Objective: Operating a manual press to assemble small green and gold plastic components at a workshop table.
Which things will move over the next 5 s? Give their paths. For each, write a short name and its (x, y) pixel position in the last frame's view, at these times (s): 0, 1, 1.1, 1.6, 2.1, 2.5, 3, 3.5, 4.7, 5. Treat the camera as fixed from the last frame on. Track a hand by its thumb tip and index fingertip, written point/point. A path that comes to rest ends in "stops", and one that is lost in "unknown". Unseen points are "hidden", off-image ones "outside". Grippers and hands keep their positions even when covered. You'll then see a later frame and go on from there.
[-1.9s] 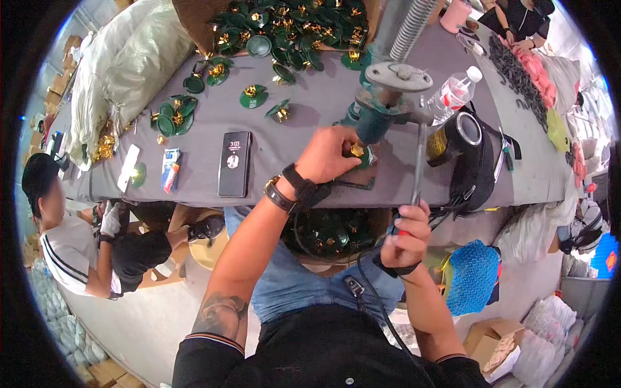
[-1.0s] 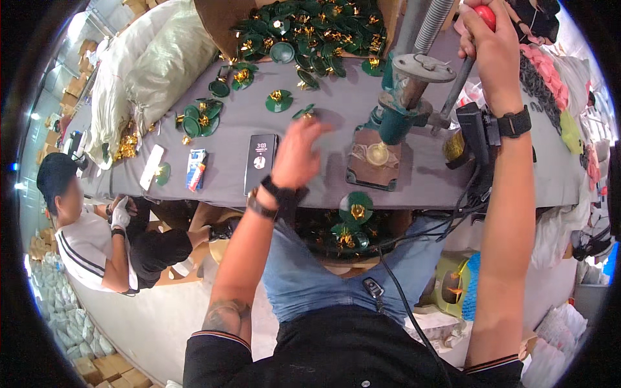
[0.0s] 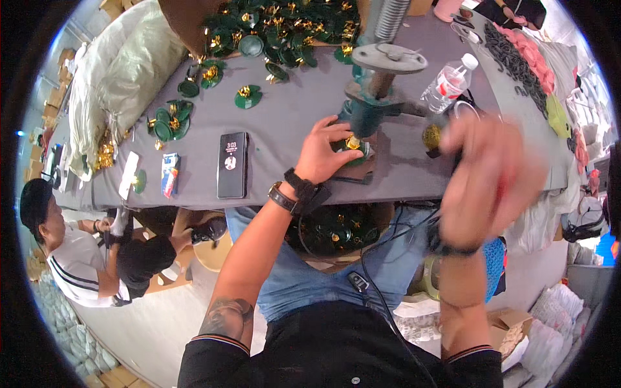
metal press lever with red knob: (466, 144) (435, 54) (434, 56) (439, 77) (445, 94) (446, 59) (440, 58) (442, 61) (449, 69) (419, 173)
green disc with gold cup: (353, 148) (315, 176) (315, 176) (315, 176) (315, 176) (315, 176) hidden hidden hidden hidden
green disc with gold cup: (247, 96) (247, 98) (260, 100) (346, 149) (343, 148) (331, 187) (327, 183) stops
green disc with gold cup: (277, 72) (277, 72) (277, 72) (277, 72) (277, 72) (277, 72) (285, 83) (311, 102) (354, 148) (354, 151)
left hand: (359, 157)/(355, 136) (246, 96)/(233, 90) (261, 100)/(254, 97) (346, 151)/(343, 140) (351, 150)/(341, 138) (329, 174)/(324, 152) (288, 89)/(280, 85) (303, 106)/(302, 98) (354, 151)/(342, 139) (352, 152)/(351, 135)
right hand: (505, 159)/(500, 159) outside outside (461, 15)/(455, 10) (478, 58)/(472, 53) outside outside outside outside/(460, 5) (391, 235)/(400, 237)

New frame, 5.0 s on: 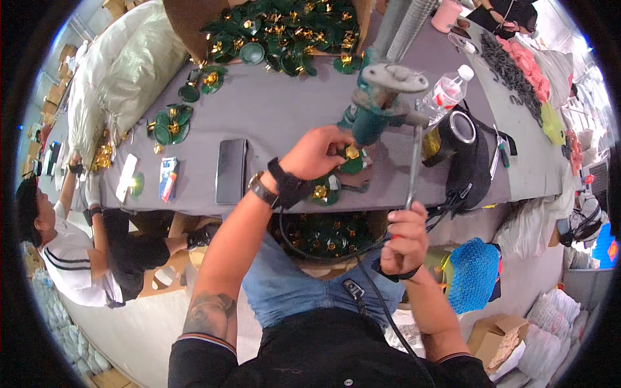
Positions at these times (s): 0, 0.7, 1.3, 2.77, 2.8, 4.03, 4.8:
metal press lever with red knob: (414, 179) (438, 66) (434, 64) (441, 116) (447, 144) (431, 70) (440, 151)
green disc with gold cup: (351, 158) (331, 224) hidden hidden hidden hidden hidden
green disc with gold cup: hidden hidden hidden (347, 154) (351, 154) (319, 183) (319, 183)
green disc with gold cup: hidden hidden hidden (300, 122) (300, 122) (297, 155) (351, 155)
left hand: (349, 159)/(348, 143) (316, 206)/(328, 184) (309, 79)/(305, 61) (357, 157)/(349, 142) (357, 158)/(348, 142) (293, 167)/(290, 156) (352, 159)/(346, 146)
right hand: (387, 240)/(396, 242) outside outside (462, 89)/(451, 100) (457, 145)/(446, 158) outside (449, 169)/(460, 179)

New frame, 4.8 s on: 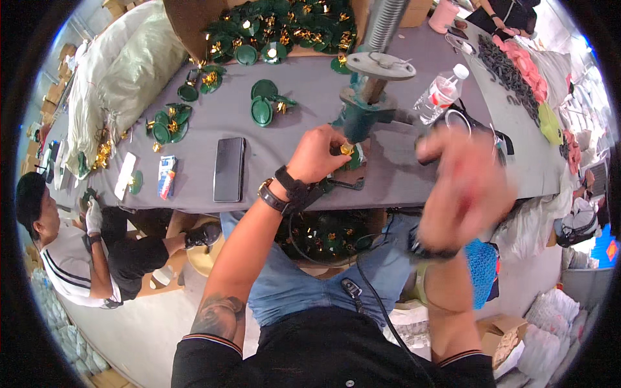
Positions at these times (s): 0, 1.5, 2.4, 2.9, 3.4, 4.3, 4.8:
metal press lever with red knob: (439, 147) (434, 71) (435, 90) (434, 70) (435, 68) (432, 94) (432, 72)
green disc with gold cup: (262, 112) (307, 139) (342, 150) (310, 174) (310, 174) hidden hidden
green disc with gold cup: (283, 105) (283, 105) (283, 105) (284, 104) (337, 147) (345, 153) (282, 166)
left hand: (350, 158)/(345, 144) (311, 145)/(305, 130) (352, 154)/(341, 143) (286, 104)/(290, 93) (342, 159)/(342, 140) (350, 153)/(344, 143) (274, 92)/(261, 83)
right hand: (447, 165)/(458, 175) outside/(447, 0) (469, 35)/(461, 30) outside outside/(448, 2) (468, 38)/(471, 29) (444, 1)/outside

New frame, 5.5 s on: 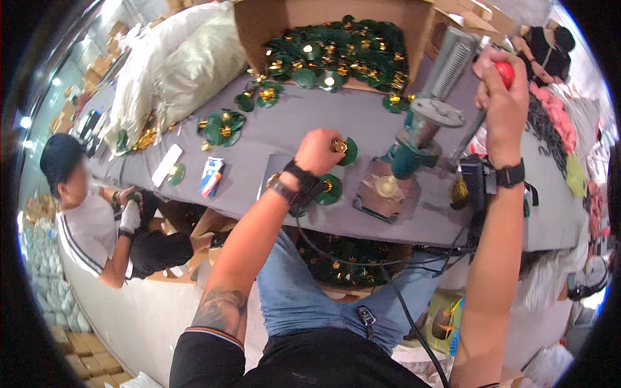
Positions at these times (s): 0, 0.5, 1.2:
metal press lever with red knob: (477, 124) (464, 186) (481, 123)
green disc with gold cup: (343, 150) (385, 188) (365, 175)
left hand: (345, 156)/(344, 145) (386, 189)/(389, 179) (364, 169)/(359, 163)
right hand: (489, 61)/(492, 58) (472, 205)/(480, 204) (499, 65)/(492, 60)

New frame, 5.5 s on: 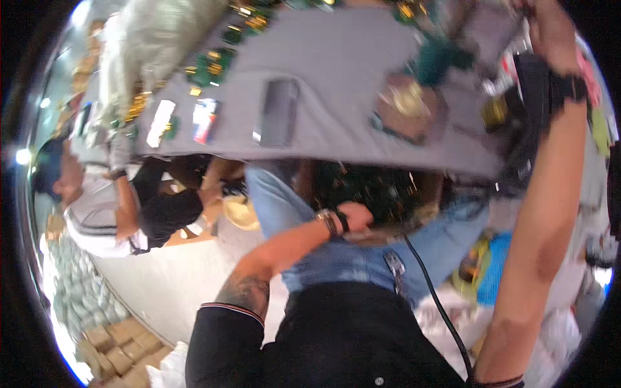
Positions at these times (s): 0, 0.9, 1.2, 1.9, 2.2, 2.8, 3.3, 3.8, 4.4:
metal press lever with red knob: hidden (550, 50) (547, 44) (536, 32) (532, 33) (509, 138) (538, 36) (535, 33) (536, 28)
green disc with gold cup: hidden hidden hidden (354, 89) (400, 102) (426, 108) (402, 109) (381, 97) (381, 97)
green disc with gold cup: hidden hidden hidden (379, 41) (379, 41) (379, 41) (379, 41) (372, 49) (340, 68)
bunch of green and gold discs: (210, 66) (249, 49) (306, 31) (343, 14) stops
left hand: (363, 232)/(359, 225) (265, 45)/(245, 17) (306, 43)/(305, 9) (364, 92)/(358, 72) (408, 112)/(405, 88) (430, 117)/(423, 95) (410, 111)/(400, 96) (362, 58)/(362, 51) (351, 74)/(343, 68)

